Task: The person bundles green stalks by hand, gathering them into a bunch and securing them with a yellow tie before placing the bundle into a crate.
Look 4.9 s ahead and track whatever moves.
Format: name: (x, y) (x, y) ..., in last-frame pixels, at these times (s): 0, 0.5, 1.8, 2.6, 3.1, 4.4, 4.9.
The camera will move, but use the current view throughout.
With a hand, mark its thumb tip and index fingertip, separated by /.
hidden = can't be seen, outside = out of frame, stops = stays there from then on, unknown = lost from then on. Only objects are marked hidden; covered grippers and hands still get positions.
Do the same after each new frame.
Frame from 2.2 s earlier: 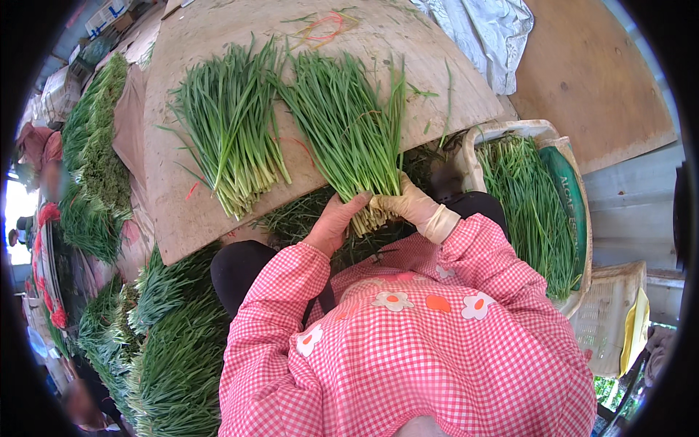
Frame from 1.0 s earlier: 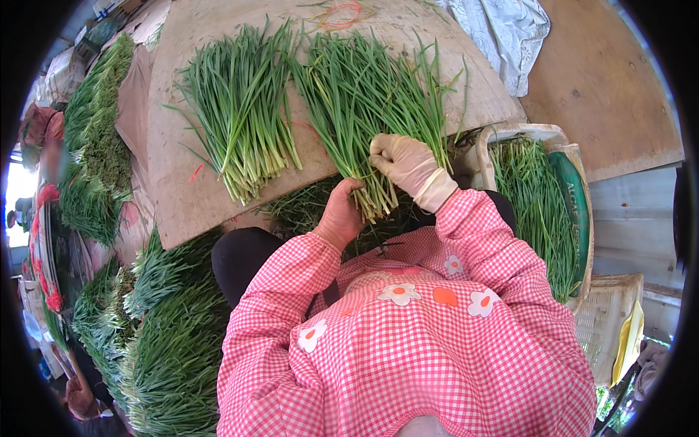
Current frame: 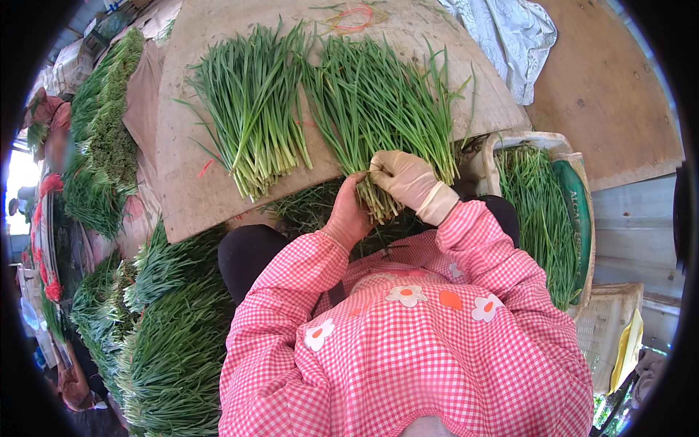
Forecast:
bunch of green chives: (369, 116) (374, 119) (366, 113) (374, 117) (367, 120) (372, 117) (350, 122)
small bunch of loose green chives: hidden hidden hidden hidden hidden (438, 119) (419, 114)
left hand: (360, 173)/(386, 172) (367, 171)/(382, 171) (342, 176)/(362, 167) (362, 168)/(379, 169) (386, 177)/(393, 174) (383, 176)/(392, 178) (377, 180)/(380, 182)
right hand: (374, 174)/(377, 171) (416, 253)/(405, 247) (342, 165)/(352, 162) (402, 207)/(406, 195) (370, 105)/(373, 107) (394, 179)/(406, 184) (425, 167)/(419, 173)

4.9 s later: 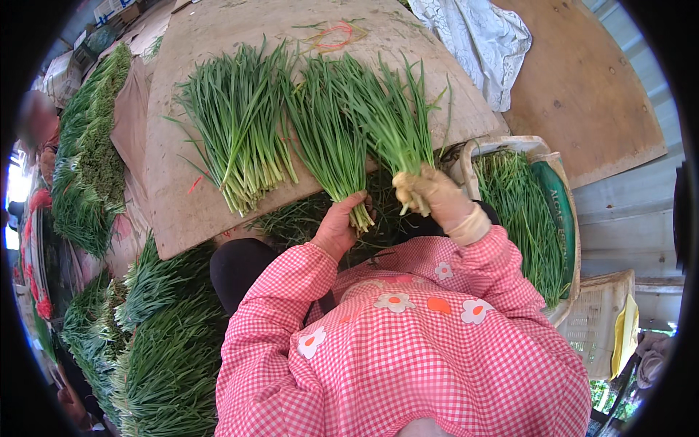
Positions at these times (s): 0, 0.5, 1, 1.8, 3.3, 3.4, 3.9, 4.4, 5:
small bunch of loose green chives: (398, 126) (414, 129) stops
left hand: (360, 191)/(363, 193) (356, 186)/(365, 191) (361, 193)/(363, 192) (365, 186)/(378, 189) (365, 191)/(371, 192) (362, 192)/(369, 193) (363, 192)/(367, 194) (364, 192)/(369, 193) (359, 194)/(363, 196)
right hand: (405, 175)/(399, 181) (366, 197)/(381, 188) (379, 148)/(396, 137) (368, 225)/(373, 223) (369, 218)/(375, 211) (370, 219)/(372, 213) (362, 171)/(375, 136) (412, 155)/(406, 139) (382, 181)/(384, 166)

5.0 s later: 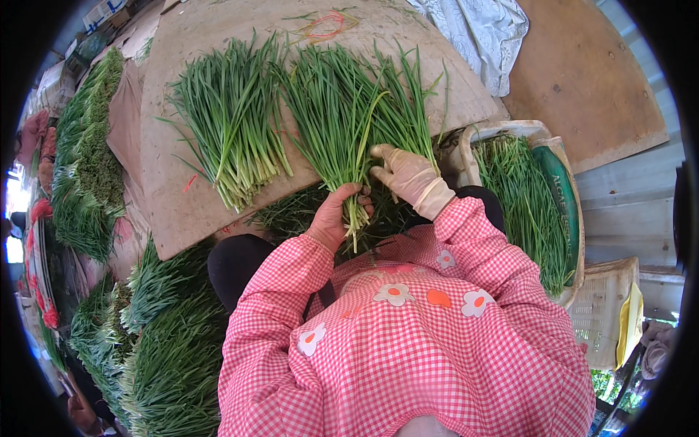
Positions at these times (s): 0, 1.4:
right hand: (379, 170)/(380, 155) (370, 150)/(379, 156)

